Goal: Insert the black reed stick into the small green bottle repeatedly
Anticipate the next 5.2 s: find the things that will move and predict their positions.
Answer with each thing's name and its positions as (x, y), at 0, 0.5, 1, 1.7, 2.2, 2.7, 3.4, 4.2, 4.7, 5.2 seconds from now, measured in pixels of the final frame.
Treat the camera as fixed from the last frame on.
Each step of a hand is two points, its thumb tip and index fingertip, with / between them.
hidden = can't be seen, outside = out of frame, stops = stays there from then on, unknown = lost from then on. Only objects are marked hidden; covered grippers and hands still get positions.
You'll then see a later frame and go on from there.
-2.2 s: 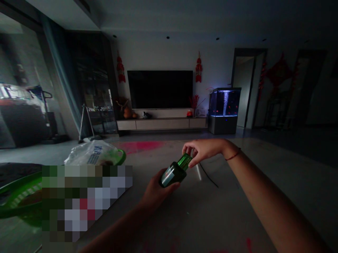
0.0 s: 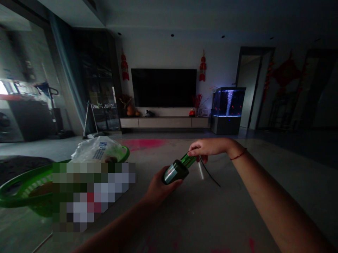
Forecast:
right hand: (187, 155)/(191, 159) (191, 160)/(187, 157) (193, 155)/(195, 158) (191, 155)/(197, 161) (197, 162)/(187, 152) (195, 162)/(195, 161) (190, 155)/(197, 161) (192, 159)/(190, 156) (198, 164)/(190, 156) (190, 158)/(195, 163)

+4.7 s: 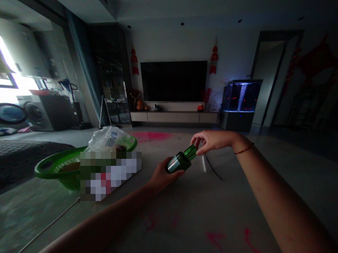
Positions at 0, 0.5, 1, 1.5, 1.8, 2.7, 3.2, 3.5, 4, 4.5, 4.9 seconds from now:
green bottle cap: (191, 153) (192, 152) (196, 149) (212, 149) (213, 154) (211, 155) (216, 149) (227, 151) (229, 155) (231, 156) (232, 158)
right hand: (198, 156)/(191, 148) (190, 149)/(196, 155) (197, 150)/(196, 148) (218, 153)/(212, 147) (220, 159)/(213, 153) (211, 162)/(212, 159) (215, 155)/(217, 154) (225, 155)/(227, 155) (227, 159)/(229, 158) (229, 159)/(230, 158) (229, 155)/(230, 155)

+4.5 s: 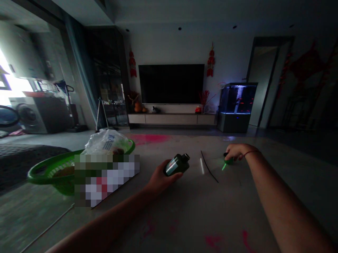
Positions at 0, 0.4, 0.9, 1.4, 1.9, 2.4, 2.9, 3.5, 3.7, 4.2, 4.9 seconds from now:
small green glass bottle: (176, 165) (176, 165) (176, 165) (177, 166) (177, 165) (177, 164) (181, 160) (190, 159) stops
left hand: (181, 173)/(176, 163) (181, 173)/(176, 163) (181, 173)/(175, 162) (181, 174)/(176, 163) (182, 175)/(177, 163) (182, 174)/(176, 164) (181, 173)/(176, 159) (173, 164)/(174, 164) (172, 165)/(174, 163) (174, 165)/(175, 164) (174, 166)/(176, 167)
right hand: (227, 161)/(228, 160) (227, 157)/(228, 156) (208, 155)/(210, 156) (198, 163)/(199, 162) (188, 168)/(179, 158) (183, 169)/(177, 158) (185, 161)/(180, 153) (192, 158)/(189, 153) (191, 160)/(188, 153) (187, 159)/(191, 154) (184, 157)/(190, 152)

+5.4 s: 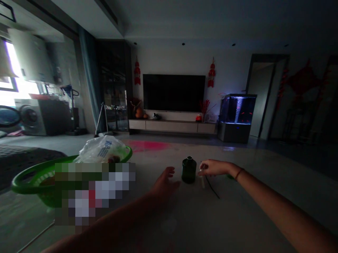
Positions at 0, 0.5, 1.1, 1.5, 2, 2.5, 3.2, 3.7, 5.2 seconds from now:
short white stick: (202, 180) (199, 169) (194, 145) (190, 148) (189, 157) stops
thin black reed stick: (210, 185) (210, 185) (210, 185) (210, 185) (210, 185) (210, 185) (210, 185) (210, 185) (208, 151)
left hand: (180, 183)/(176, 170) (197, 174)/(187, 163) (195, 174)/(188, 163) (195, 174)/(189, 163) (195, 174)/(188, 162) (188, 184)/(188, 172) (188, 183)/(187, 171) unknown
right hand: (198, 174)/(200, 171) (201, 171)/(199, 173) (197, 134)/(197, 134) (192, 138)/(193, 137) (189, 156)/(190, 156) (189, 157)/(189, 157) (189, 156)/(189, 156) (190, 152)/(190, 152) (204, 148)/(202, 142)

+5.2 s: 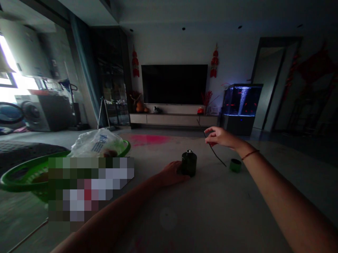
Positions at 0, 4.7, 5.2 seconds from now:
thin black reed stick: (209, 144) (198, 141) (197, 142)
right hand: (205, 140)/(203, 135) (192, 162)/(189, 155) (187, 171)/(186, 158)

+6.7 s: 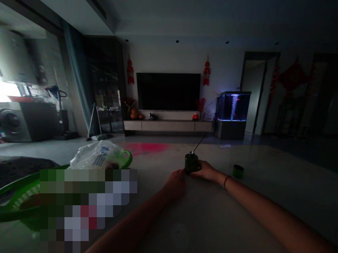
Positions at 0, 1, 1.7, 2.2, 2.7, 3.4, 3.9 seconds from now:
thin black reed stick: (198, 145) (199, 145) (200, 145) (199, 145) (197, 145) (193, 145) (190, 145)
right hand: (191, 175)/(190, 166) (191, 174)/(192, 163) (192, 173)/(193, 161) (191, 175)/(193, 162) (191, 175)/(193, 159) (190, 175)/(193, 161) (190, 176)/(193, 162)

